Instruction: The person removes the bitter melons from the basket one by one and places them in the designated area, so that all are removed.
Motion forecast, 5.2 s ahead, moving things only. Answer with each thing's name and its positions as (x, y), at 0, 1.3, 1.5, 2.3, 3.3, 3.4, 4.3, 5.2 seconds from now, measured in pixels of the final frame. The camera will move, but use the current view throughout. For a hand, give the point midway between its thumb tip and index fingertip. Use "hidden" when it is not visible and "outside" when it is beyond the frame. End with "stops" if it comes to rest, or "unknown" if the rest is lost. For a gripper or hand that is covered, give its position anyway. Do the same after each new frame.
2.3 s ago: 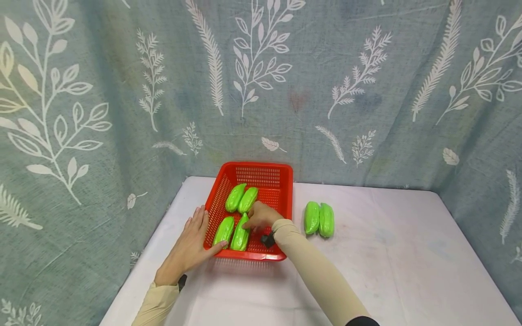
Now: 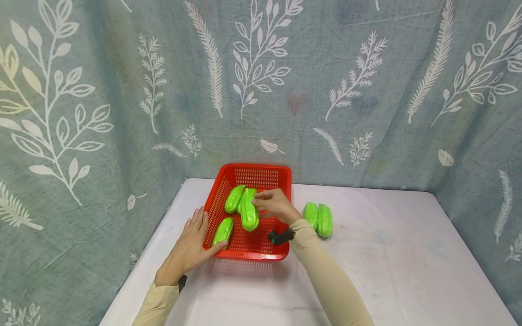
green bitter melon: (249, 212) (283, 200) (289, 199) (319, 200) (340, 206) (341, 207) (343, 216) (341, 219)
right hand: (243, 199) (279, 189) (285, 189) (315, 191) (336, 197) (337, 198) (339, 207) (336, 210)

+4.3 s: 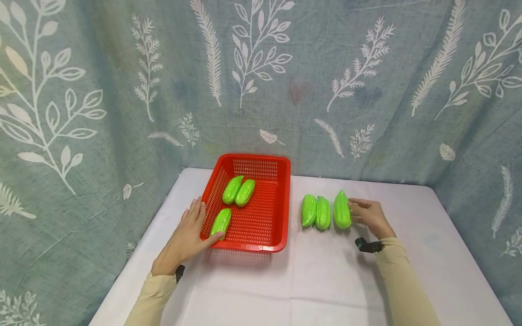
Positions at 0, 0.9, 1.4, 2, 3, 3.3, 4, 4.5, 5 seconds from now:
right hand: (338, 200) (335, 203) (334, 204) (333, 205) (339, 202) (342, 197) (323, 172) (301, 167) (278, 164)

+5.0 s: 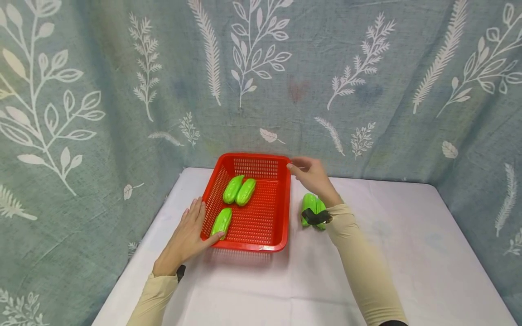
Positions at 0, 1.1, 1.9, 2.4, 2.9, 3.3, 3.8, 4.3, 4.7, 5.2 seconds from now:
right hand: (278, 163) (248, 181) (246, 186) (245, 190) (243, 190) (241, 190) (239, 191) stops

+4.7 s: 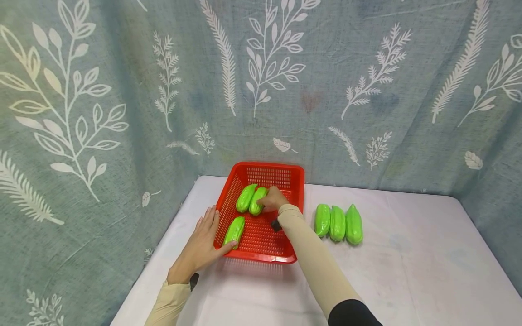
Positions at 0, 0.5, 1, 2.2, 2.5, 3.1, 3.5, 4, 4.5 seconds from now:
green bitter melon: (258, 201) (259, 201) (260, 201) (264, 194) (267, 194) (282, 193) (298, 197) (323, 201) (342, 199)
right hand: (250, 202) (250, 202) (252, 200) (258, 189) (262, 190) (278, 190) (295, 193) (320, 198) (339, 196)

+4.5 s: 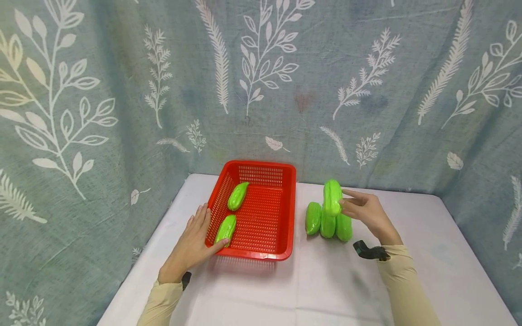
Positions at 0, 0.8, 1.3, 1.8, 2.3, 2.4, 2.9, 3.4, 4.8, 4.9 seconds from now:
green bitter melon: (333, 197) (353, 204) (362, 210) (366, 216) (362, 222) stops
right hand: (330, 195) (352, 202) (359, 209) (362, 215) (358, 220) (358, 220) (357, 222) (356, 223) (362, 203) (358, 199)

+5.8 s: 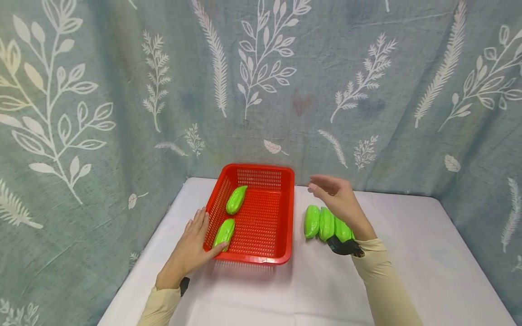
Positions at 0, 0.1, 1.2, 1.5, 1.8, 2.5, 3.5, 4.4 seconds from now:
right hand: (299, 183) (289, 183) (244, 192) (238, 197) (232, 204) (228, 210) (222, 220) (217, 229)

